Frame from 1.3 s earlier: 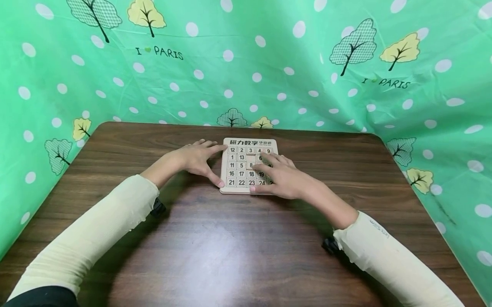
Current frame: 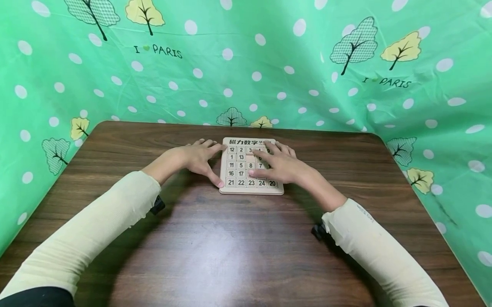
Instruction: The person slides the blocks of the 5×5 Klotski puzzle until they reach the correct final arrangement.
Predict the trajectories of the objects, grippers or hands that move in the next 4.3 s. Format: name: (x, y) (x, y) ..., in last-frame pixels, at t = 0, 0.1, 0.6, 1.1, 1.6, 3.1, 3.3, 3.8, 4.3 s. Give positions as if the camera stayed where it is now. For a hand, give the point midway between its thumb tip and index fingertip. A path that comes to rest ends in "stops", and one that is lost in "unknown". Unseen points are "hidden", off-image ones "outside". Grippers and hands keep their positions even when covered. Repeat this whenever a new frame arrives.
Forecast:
right hand: (259, 161) (262, 162) (262, 168) (276, 161) (271, 166) (274, 160) (268, 158) (264, 159) (251, 158)

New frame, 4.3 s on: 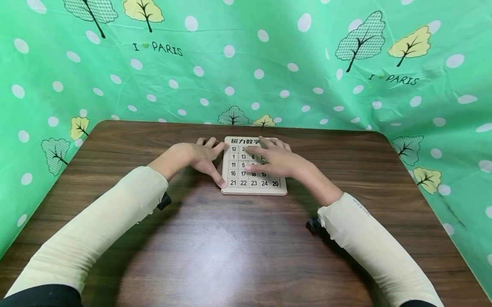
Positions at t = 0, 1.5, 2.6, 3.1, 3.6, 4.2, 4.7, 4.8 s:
wooden tile number 12: (234, 148) (241, 149) hidden (243, 149) (243, 149) (243, 151) (243, 157) (243, 157)
right hand: (254, 158) (246, 158) (242, 160) (252, 168) (243, 168) (251, 162) (257, 168) (260, 166)

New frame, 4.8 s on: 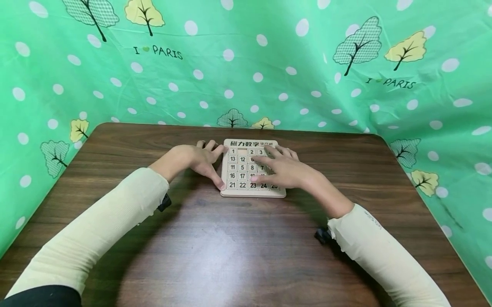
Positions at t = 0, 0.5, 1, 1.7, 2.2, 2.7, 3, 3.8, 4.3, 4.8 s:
right hand: (259, 168) (259, 162) (252, 162) (261, 164) (276, 163) (269, 163) (278, 167) (276, 163) (275, 170) (271, 169)

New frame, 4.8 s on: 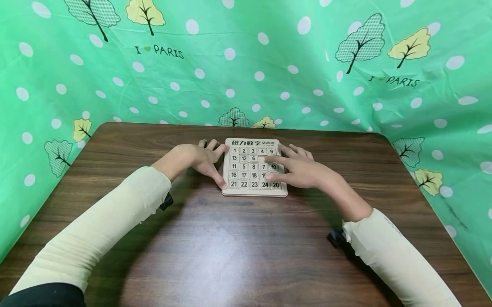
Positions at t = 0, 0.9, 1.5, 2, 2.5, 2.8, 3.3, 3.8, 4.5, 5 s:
wooden tile number 8: (254, 167) (254, 167) (254, 167) (254, 167) (254, 167) (254, 167) (247, 167) (244, 164) stops
wooden tile number 12: (244, 159) (244, 159) (252, 158) (253, 158) (253, 158) (253, 158) (253, 158) (254, 159) (254, 167) (254, 166)
right hand: (273, 168) (263, 167) (262, 168) (261, 175) (254, 172) (259, 174) (260, 178) (262, 172) (264, 178) (255, 170)

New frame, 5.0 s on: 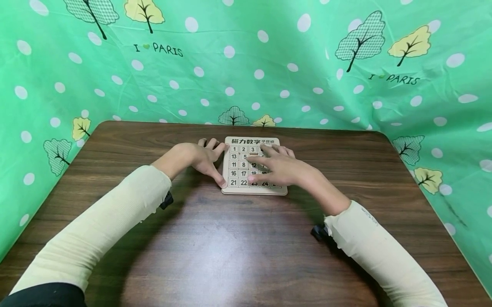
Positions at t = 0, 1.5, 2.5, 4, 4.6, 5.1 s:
wooden tile number 12: (254, 165) (253, 165) (244, 165) stops
wooden tile number 5: (245, 157) (253, 157) (253, 157) (253, 157) (253, 157) (263, 157)
right hand: (255, 168) (257, 171) (265, 175) (273, 177) (262, 168) (270, 170)

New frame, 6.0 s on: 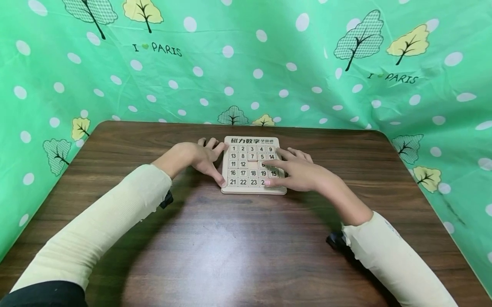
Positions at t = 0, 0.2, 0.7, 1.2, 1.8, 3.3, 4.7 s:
right hand: (271, 173) (274, 176) (267, 174) (278, 173) (280, 168) (273, 168) (250, 167)

